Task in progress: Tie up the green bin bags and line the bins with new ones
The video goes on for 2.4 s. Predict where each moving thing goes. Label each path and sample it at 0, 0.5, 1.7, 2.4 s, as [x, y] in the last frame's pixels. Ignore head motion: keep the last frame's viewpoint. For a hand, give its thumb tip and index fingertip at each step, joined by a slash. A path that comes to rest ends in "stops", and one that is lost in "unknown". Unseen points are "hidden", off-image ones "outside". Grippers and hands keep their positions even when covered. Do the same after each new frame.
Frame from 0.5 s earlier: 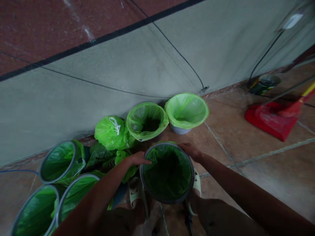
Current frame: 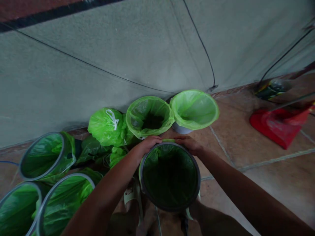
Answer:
left hand: [163, 143]/[164, 142] [155, 143]/[157, 145] [154, 147]/[157, 142] [157, 151]/[157, 144]
right hand: [174, 143]/[173, 141] [182, 142]/[180, 142] [180, 145]/[178, 143] [176, 151]/[177, 145]

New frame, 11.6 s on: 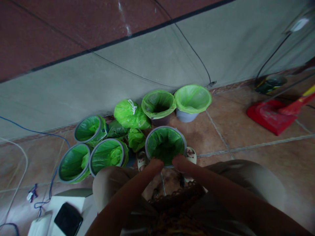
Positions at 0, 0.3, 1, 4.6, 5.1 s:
blue bin with grey rim and green liner: [166, 147] [166, 147] [168, 146] [236, 125] [236, 112]
left hand: [160, 169]/[161, 169] [159, 167]/[160, 167] [163, 168]/[165, 167] [162, 121]/[163, 124] [152, 111]/[154, 113]
right hand: [176, 165]/[176, 166] [177, 164]/[176, 164] [182, 167]/[178, 165] [230, 139]/[230, 140] [232, 125]/[236, 122]

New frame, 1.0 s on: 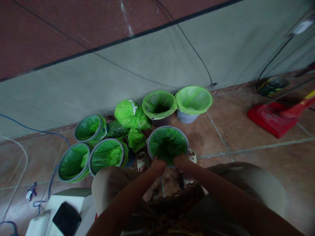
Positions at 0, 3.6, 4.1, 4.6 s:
blue bin with grey rim and green liner: [168, 147] [237, 127] [237, 114] [232, 106]
left hand: [162, 168]/[165, 168] [163, 121]/[163, 124] [153, 111]/[154, 113] [177, 115]/[177, 118]
right hand: [182, 168]/[178, 166] [231, 141]/[231, 142] [233, 126]/[237, 124] unknown

